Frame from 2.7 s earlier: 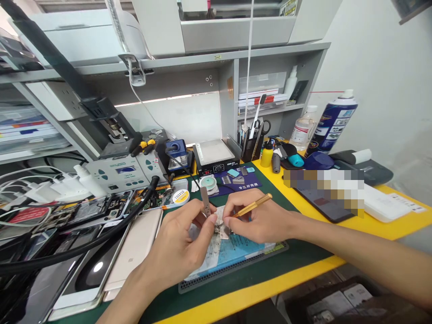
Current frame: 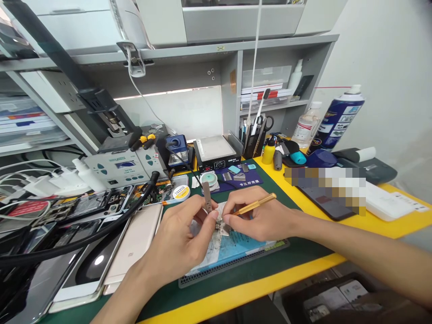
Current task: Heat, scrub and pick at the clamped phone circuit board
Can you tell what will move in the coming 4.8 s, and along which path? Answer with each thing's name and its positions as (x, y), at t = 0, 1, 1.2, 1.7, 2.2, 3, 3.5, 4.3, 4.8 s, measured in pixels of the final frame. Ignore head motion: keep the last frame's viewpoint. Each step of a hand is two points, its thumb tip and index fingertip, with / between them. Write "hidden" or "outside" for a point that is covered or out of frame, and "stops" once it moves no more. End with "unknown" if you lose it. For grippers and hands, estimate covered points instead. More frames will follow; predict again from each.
metal tweezers: (209, 202) (208, 203) (208, 202) (208, 202) (210, 203) (200, 196) (200, 196) (187, 190) (184, 189)
gold-handled precision knife: (249, 208) (248, 209) (249, 209) (251, 208) (252, 210) (251, 191) (256, 202) (260, 209) (260, 186)
left hand: (216, 214)/(218, 215) (215, 215)/(218, 215) (216, 214)/(218, 214) (216, 214)/(218, 216) (215, 214)/(218, 214) (211, 207)/(212, 209) (210, 205)/(211, 210) (199, 198)/(199, 204) (196, 189)/(199, 206)
right hand: (227, 219)/(227, 226) (225, 221)/(222, 225) (227, 220)/(224, 226) (230, 219)/(228, 226) (232, 219)/(231, 225) (224, 194)/(228, 206) (230, 218)/(224, 206) (237, 224)/(231, 215) (231, 195)/(230, 194)

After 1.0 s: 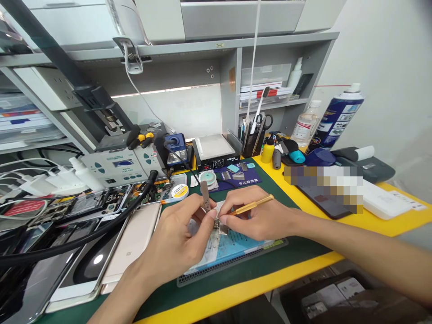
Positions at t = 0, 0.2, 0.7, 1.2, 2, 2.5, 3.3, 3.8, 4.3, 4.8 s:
metal tweezers: (207, 202) (207, 201) (207, 201) (208, 202) (199, 195) (198, 195) (185, 189) (182, 188) (177, 185) (173, 182)
gold-handled precision knife: (246, 208) (248, 208) (250, 207) (251, 209) (250, 190) (255, 201) (259, 208) (259, 185) (266, 159) (264, 161)
left hand: (214, 214)/(216, 214) (214, 213)/(217, 213) (215, 213)/(217, 215) (214, 213)/(217, 213) (209, 206)/(211, 208) (208, 204)/(209, 209) (197, 197)/(198, 203) (194, 188)/(197, 205) (184, 182)/(189, 186) (175, 175)/(183, 175)
right hand: (223, 220)/(221, 224) (226, 219)/(223, 225) (229, 218)/(227, 225) (231, 218)/(230, 224) (223, 193)/(226, 205) (229, 217)/(223, 205) (235, 223)/(230, 214) (230, 194)/(228, 193) (239, 162)/(238, 164) (236, 164)/(236, 166)

